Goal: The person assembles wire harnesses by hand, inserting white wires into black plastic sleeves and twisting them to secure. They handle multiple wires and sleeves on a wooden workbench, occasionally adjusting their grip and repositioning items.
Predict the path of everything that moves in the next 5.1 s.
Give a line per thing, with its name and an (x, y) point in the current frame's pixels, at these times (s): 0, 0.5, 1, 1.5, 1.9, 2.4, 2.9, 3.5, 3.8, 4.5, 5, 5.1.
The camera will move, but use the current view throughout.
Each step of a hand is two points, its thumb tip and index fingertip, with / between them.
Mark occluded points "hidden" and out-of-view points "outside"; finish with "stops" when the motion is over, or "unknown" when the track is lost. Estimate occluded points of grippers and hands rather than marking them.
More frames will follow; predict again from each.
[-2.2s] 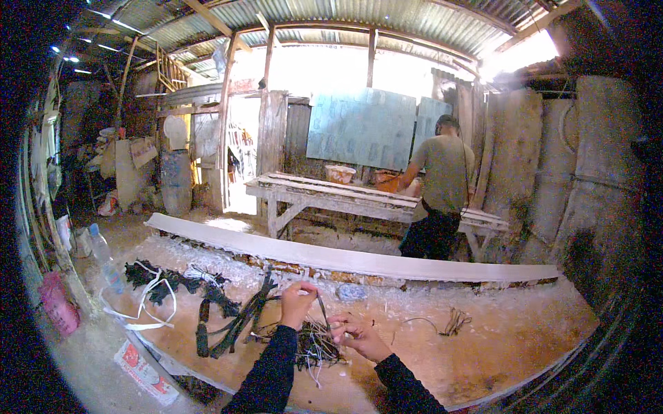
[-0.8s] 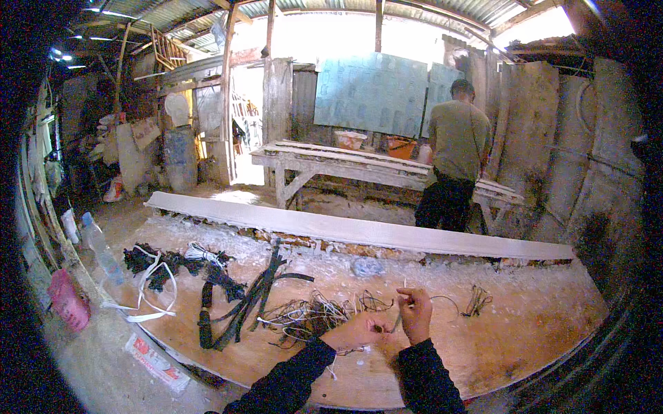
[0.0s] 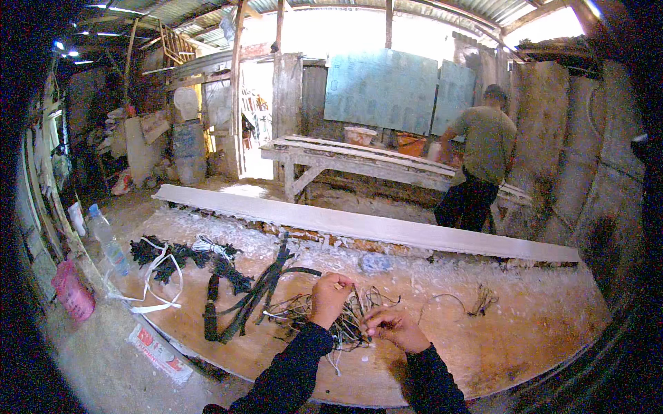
thin black plastic strand: (359, 304) (405, 316) (363, 294) (376, 305) (401, 306) (354, 303) (400, 313) (353, 300) (371, 303) (371, 290) (362, 307) (362, 307)
left hand: (351, 287)/(347, 285) (393, 330)/(394, 326) (350, 281)/(345, 281) (369, 300)/(368, 297) (395, 323)/(384, 322) (348, 283)/(342, 284) (392, 327)/(387, 325) (346, 284)/(341, 284) (356, 294)/(354, 292) (353, 288)/(347, 289) (356, 291)/(354, 291) (358, 293)/(357, 292)
right hand: (370, 333)/(370, 331) (410, 292)/(413, 295) (379, 312)/(380, 309) (382, 315)/(383, 315) (415, 291)/(417, 292) (369, 329)/(367, 327) (402, 299)/(409, 299) (371, 327)/(367, 324) (379, 318)/(382, 319) (391, 305)/(392, 305) (364, 330)/(367, 327) (364, 331)/(368, 327)

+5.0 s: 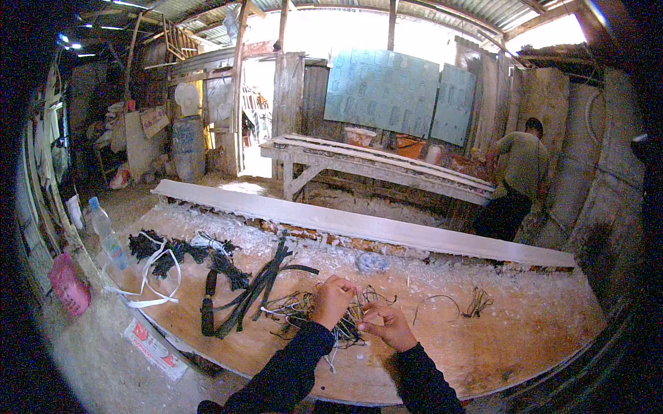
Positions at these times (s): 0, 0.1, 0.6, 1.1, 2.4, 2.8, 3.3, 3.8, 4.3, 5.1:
thin black plastic strand: (358, 305) (358, 306) (402, 310) (375, 291) (397, 301) (378, 288) (348, 299) (328, 274) hidden hidden
long flat black plastic sleeve: (286, 267) (286, 267) (286, 267) (286, 267) (286, 267) (286, 267) (286, 267) (286, 267) (286, 266) (261, 248)
left hand: (353, 290)/(350, 289) (355, 291)/(354, 290) (395, 330)/(392, 330) (354, 286)/(350, 285) (386, 317)/(386, 317) (355, 282)/(356, 285) (334, 270)/(337, 275) (311, 259)/(315, 263) (295, 266)/(292, 260) (262, 260)/(261, 261)
right hand: (361, 328)/(363, 325) (360, 328)/(364, 325) (405, 291)/(411, 294) (391, 301)/(393, 300) (409, 292)/(413, 291) (398, 295)/(402, 298) (363, 317)/(369, 319) (378, 305)/(380, 305) stops

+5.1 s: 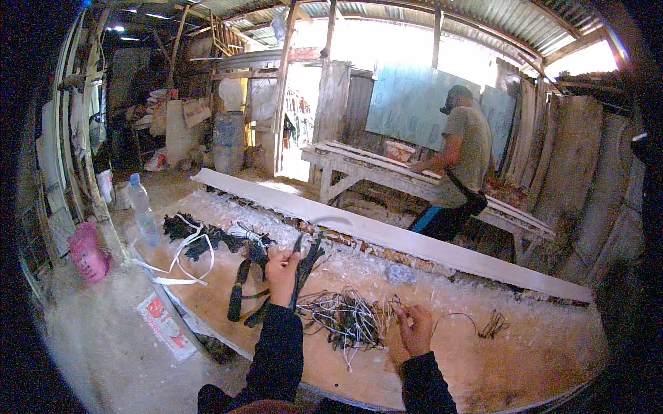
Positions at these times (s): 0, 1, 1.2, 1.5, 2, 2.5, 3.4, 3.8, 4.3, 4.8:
long flat black plastic sleeve: (298, 245) (384, 307) (385, 308) (385, 313) (384, 313) (387, 313) (378, 318) (374, 320) (379, 322) (386, 326)
left hand: (298, 257)/(296, 258) (386, 313)/(384, 317) (383, 309)/(383, 316) (384, 311)/(384, 316) (384, 316)/(386, 314) (382, 312)/(386, 312) (374, 302)/(376, 306) (370, 296)/(372, 300) (380, 314)/(378, 314) (386, 317)/(384, 319)
right hand: (400, 312)/(405, 316) (389, 319)/(389, 317) (391, 318)/(390, 318) (391, 320)/(391, 321) (389, 318)/(388, 321) (397, 317)/(395, 318) (385, 327)/(386, 329) (382, 331)/(384, 333) (385, 321)/(388, 322) (391, 319)/(395, 314)

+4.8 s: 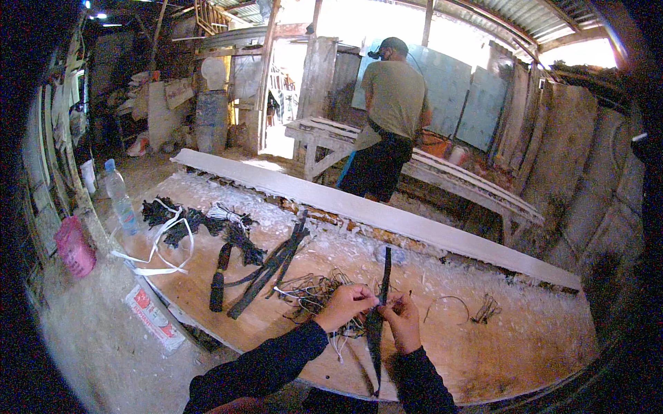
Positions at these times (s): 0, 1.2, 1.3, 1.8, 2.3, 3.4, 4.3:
right hand: (382, 305)/(386, 300) (390, 298)/(387, 304) (387, 301)/(384, 307) (385, 303)/(385, 311) (387, 301)/(386, 309) (394, 295)/(388, 301) (384, 304)/(389, 297)

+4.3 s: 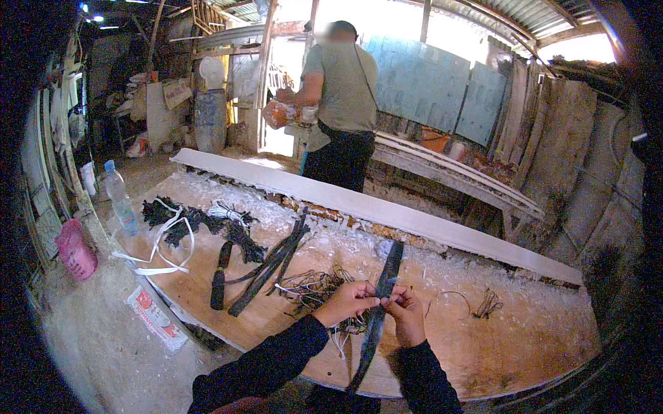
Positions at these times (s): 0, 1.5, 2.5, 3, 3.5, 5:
long flat black plastic sleeve: (378, 310) (376, 308) (368, 311) (366, 313) (363, 314) (382, 299)
left hand: (379, 302)/(378, 300) (376, 294)/(372, 292) (359, 276)/(358, 272) (353, 273)/(354, 269) (351, 269)/(350, 267) (379, 305)/(381, 297)
right hand: (385, 299)/(390, 292) (375, 307)/(382, 292) (369, 320)/(369, 307) (367, 325)/(367, 311) (366, 327)/(364, 313) (384, 300)/(387, 296)

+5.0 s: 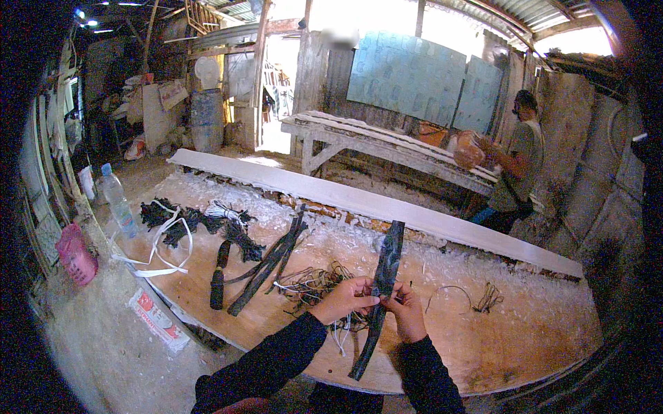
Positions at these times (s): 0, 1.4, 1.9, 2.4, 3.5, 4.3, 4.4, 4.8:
long flat black plastic sleeve: (381, 295) (382, 281) (386, 281) (390, 276) (382, 288) stops
left hand: (379, 301)/(381, 293) (376, 298)/(379, 287) (376, 302)/(379, 292) (373, 288)/(373, 283) (376, 300)/(375, 295) (380, 302)/(381, 297) (378, 300)/(377, 295) (376, 294)/(379, 295)
right hand: (383, 296)/(387, 292) (383, 298)/(387, 290) (387, 294)/(394, 288) (384, 297)/(388, 286) (384, 301)/(384, 306) (383, 300)/(382, 304) stops

